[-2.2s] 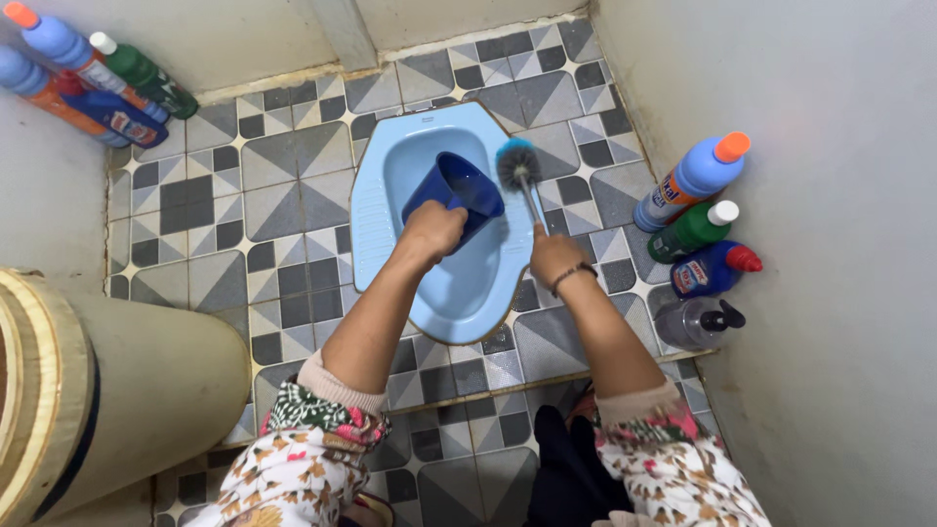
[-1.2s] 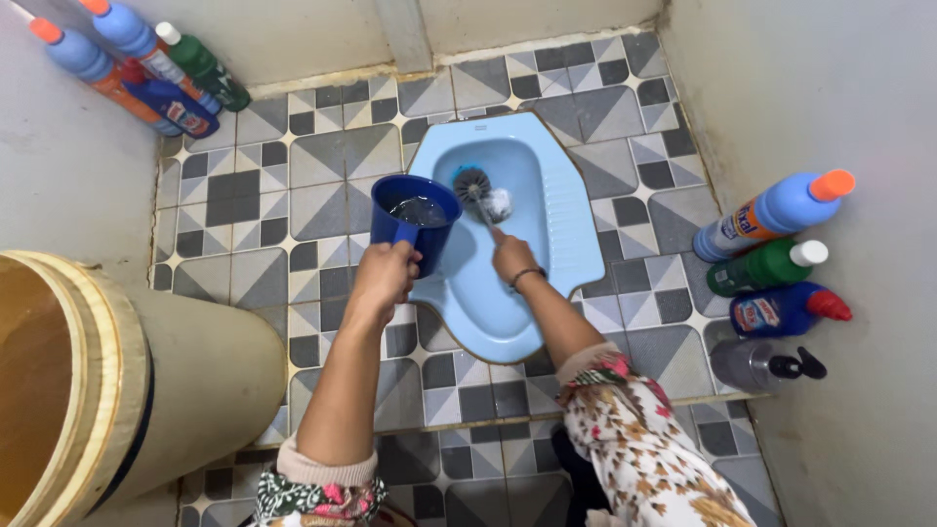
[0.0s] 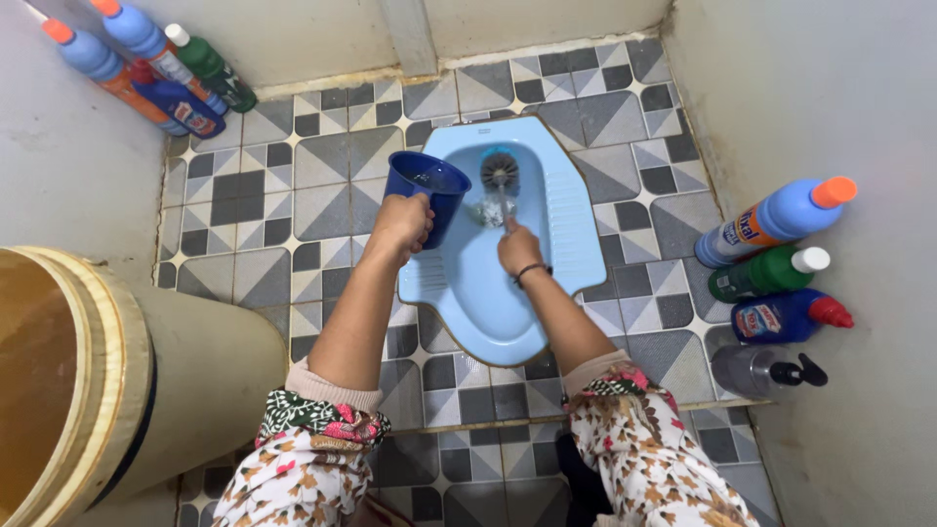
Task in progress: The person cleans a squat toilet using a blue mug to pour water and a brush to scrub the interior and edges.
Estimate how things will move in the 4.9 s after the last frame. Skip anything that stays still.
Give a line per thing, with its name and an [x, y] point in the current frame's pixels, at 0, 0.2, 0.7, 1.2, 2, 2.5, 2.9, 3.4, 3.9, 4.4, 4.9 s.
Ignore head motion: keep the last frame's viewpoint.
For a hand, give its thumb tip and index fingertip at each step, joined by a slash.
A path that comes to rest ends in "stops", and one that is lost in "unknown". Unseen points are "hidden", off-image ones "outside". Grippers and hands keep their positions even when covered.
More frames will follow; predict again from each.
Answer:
blue plastic mug: [429, 190] [427, 187] [431, 171] [436, 167] [435, 171] [432, 170] [440, 168] [446, 165] [436, 140] [428, 149] [419, 206]
gray toilet brush: [505, 208] [498, 202] [498, 209] [498, 207] [501, 208] [493, 204] [511, 200] [491, 205] [514, 202] [491, 206] [495, 262]
left hand: [425, 199]/[428, 214] [425, 199]/[429, 213] [425, 171]/[430, 186] [429, 159]/[434, 165] [430, 169]/[437, 178] [429, 170]/[434, 180] [432, 170]/[439, 181] [444, 163]/[449, 179] [460, 156]/[462, 165] [454, 166]/[454, 176] [420, 221]/[422, 241]
right hand: [505, 235]/[506, 217] [511, 230]/[509, 214] [500, 233]/[502, 218] [508, 232]/[503, 217] [501, 231]/[501, 212] [502, 228]/[498, 213] [514, 230]/[515, 214] [499, 233]/[499, 220] [514, 229]/[513, 214] [504, 234]/[503, 215] [520, 288]/[509, 273]

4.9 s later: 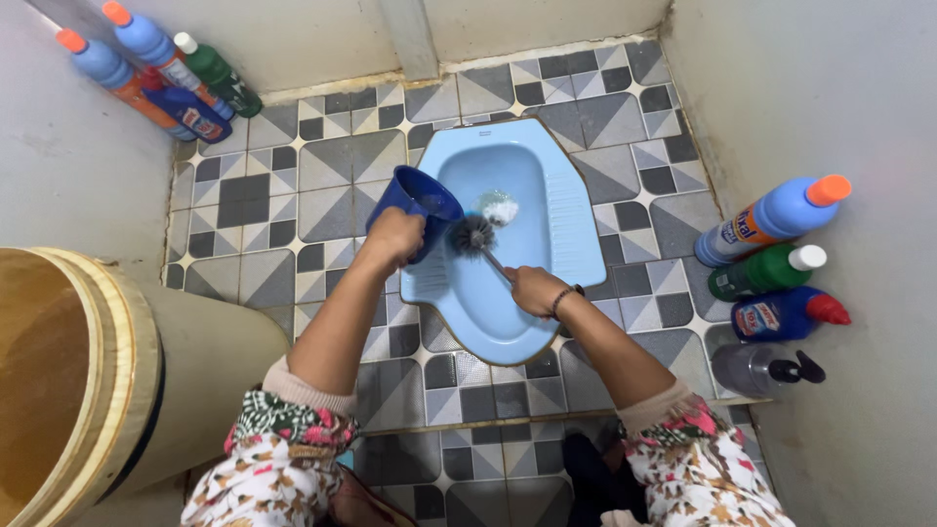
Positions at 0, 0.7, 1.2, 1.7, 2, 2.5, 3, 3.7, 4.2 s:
blue plastic mug: [417, 205] [425, 251] [437, 266] [430, 243] [435, 224] [432, 162] [454, 144] [469, 113] [401, 134]
gray toilet brush: [493, 261] [494, 269] [527, 260] [514, 211] [512, 217] [516, 205] [562, 176] [530, 180] [486, 180]
left hand: [419, 220]/[421, 239] [430, 272]/[433, 286] [440, 287]/[439, 304] [439, 268]/[440, 283] [444, 239]/[445, 256] [467, 183]/[465, 192] [501, 158]/[499, 173] [524, 123]/[519, 122] [453, 135]/[448, 138]
right hand: [517, 286]/[507, 271] [517, 304]/[510, 297] [522, 299]/[536, 273] [516, 241]/[521, 231] [520, 248]/[520, 233] [517, 225]/[519, 232] [557, 204]/[559, 209] [534, 214]/[537, 196] [494, 221]/[491, 200]

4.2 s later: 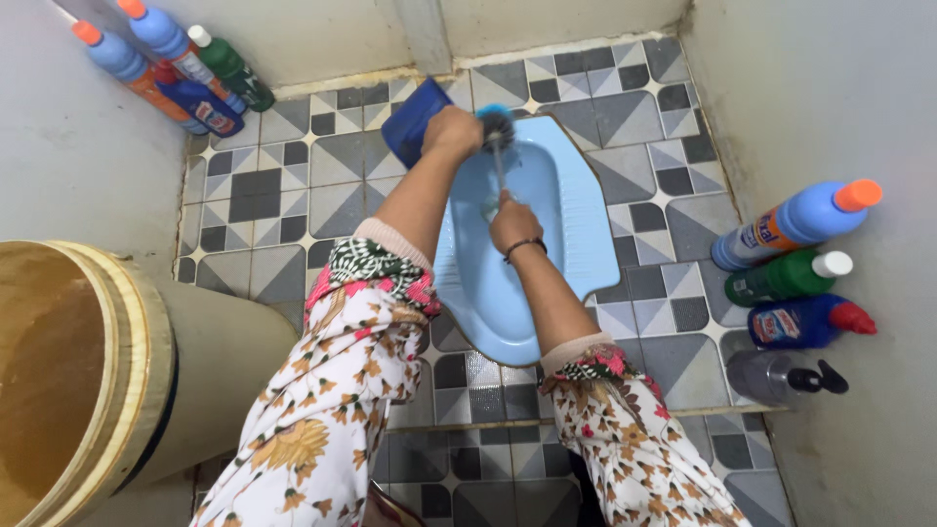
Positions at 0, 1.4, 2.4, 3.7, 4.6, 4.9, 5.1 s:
blue plastic mug: [416, 123] [361, 243] [352, 239] [367, 251] [401, 219] [403, 201] [413, 202]
gray toilet brush: [499, 171] [445, 274] [449, 294] [463, 307] [505, 213] [508, 204] [495, 214]
left hand: [468, 125]/[463, 128] [387, 273]/[380, 281] [384, 280]/[380, 284] [393, 289]/[386, 296] [431, 249]/[422, 258] [437, 235]/[429, 241] [446, 237]/[443, 240]
right hand: [506, 214]/[504, 192] [448, 306]/[457, 297] [449, 324]/[460, 317] [468, 351]/[470, 321] [519, 198]/[523, 197] [524, 185]/[527, 181] [503, 206]/[506, 205]

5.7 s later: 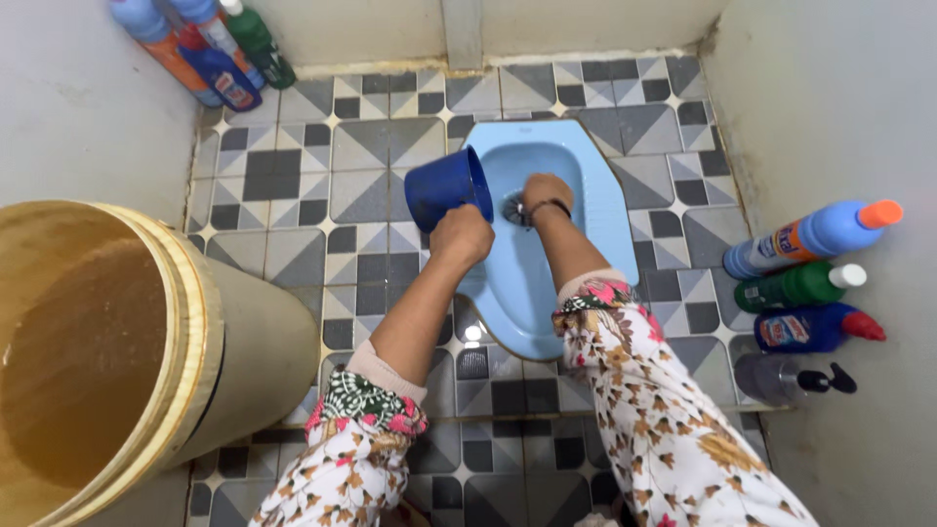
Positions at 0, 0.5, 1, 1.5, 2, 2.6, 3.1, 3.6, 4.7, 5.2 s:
blue plastic mug: [448, 187] [452, 185] [446, 191] [447, 186] [447, 189] [448, 189] [439, 189] [443, 189] [463, 167] [437, 168]
gray toilet brush: [518, 209] [525, 210] [510, 211] [512, 211] [518, 210] [531, 188] [523, 195] [524, 193] [509, 221] [507, 215]
left hand: [479, 228]/[477, 228] [481, 228]/[476, 227] [477, 236]/[474, 235] [478, 227]/[472, 226] [478, 234]/[471, 235] [478, 230]/[470, 235] [468, 228]/[460, 232] [471, 230]/[463, 232] [476, 233]/[470, 224] [449, 246]/[442, 235]
right hand: [529, 198]/[534, 197] [550, 187]/[549, 189] [522, 207]/[524, 209] [525, 213]/[528, 218] [533, 215]/[539, 217] [552, 184]/[571, 191] [535, 196]/[547, 200] [541, 188]/[543, 193] [504, 248]/[504, 253] [508, 233]/[507, 240]

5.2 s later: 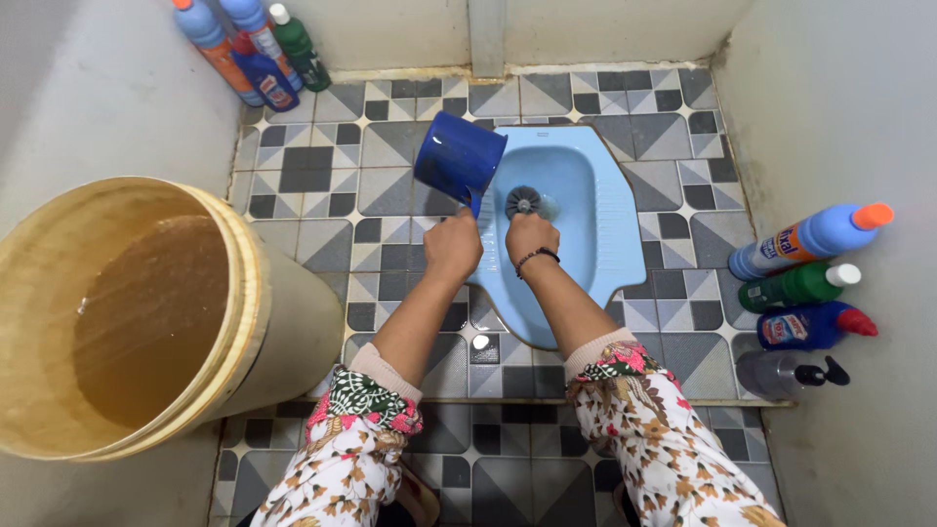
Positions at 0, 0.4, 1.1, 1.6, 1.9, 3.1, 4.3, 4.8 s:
blue plastic mug: [460, 158] [379, 175] [60, 258] [46, 331] [169, 275] [78, 280] [469, 254] [462, 264]
gray toilet brush: [523, 206] [468, 234] [346, 294] [329, 284] [324, 284] [363, 261] [543, 251] [543, 254]
left hand: [468, 231]/[462, 221] [423, 217]/[405, 221] [136, 352]/[143, 327] [153, 341]/[152, 335] [234, 321]/[235, 319] [120, 345]/[155, 323] [469, 302]/[470, 308] [461, 310]/[462, 319]
right hand: [523, 223]/[522, 230] [493, 194]/[495, 196] [300, 227]/[310, 229] [276, 226]/[289, 226] [272, 226]/[286, 226] [344, 177]/[355, 182] [551, 273]/[550, 275] [543, 268]/[545, 264]

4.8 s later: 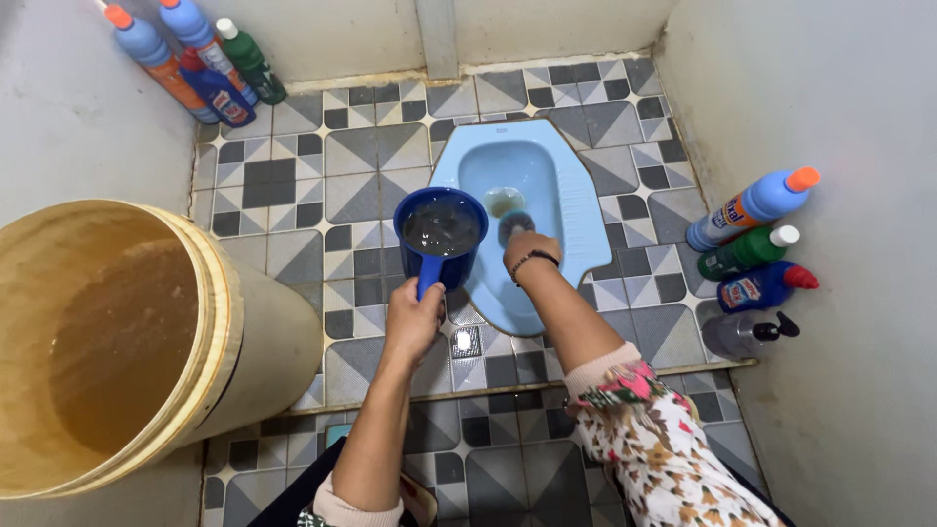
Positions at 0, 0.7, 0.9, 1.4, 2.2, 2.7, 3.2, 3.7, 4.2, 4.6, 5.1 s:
blue plastic mug: [439, 239] [531, 221] [592, 216] [686, 218] [708, 230] [684, 243] [556, 246] [511, 242] [510, 244] [519, 247] [513, 250]
gray toilet brush: [517, 228] [614, 211] [707, 213] [762, 223] [775, 234] stops
clear bottle with black pump: [742, 335] [742, 335] [742, 335] [742, 335] [742, 335] [736, 323] [618, 285] [585, 260] [592, 269] stops
left hand: [442, 283]/[444, 291] [524, 272]/[518, 281] [581, 270]/[574, 278] [667, 274]/[659, 281] [692, 284]/[682, 290] [668, 295]/[660, 302] [553, 297]/[548, 302] [508, 293]/[505, 300] [512, 295]/[509, 302] [518, 298]/[515, 303] [515, 302]/[511, 309]
right hand: [518, 242]/[520, 239] [651, 179]/[659, 178] [745, 162]/[742, 176] [815, 181]/[820, 194] [797, 263]/[811, 263] [747, 316]/[765, 302] [626, 268]/[638, 265] [592, 237]/[599, 232] [604, 239]/[606, 258] [608, 246]/[612, 264] [608, 249]/[610, 252]

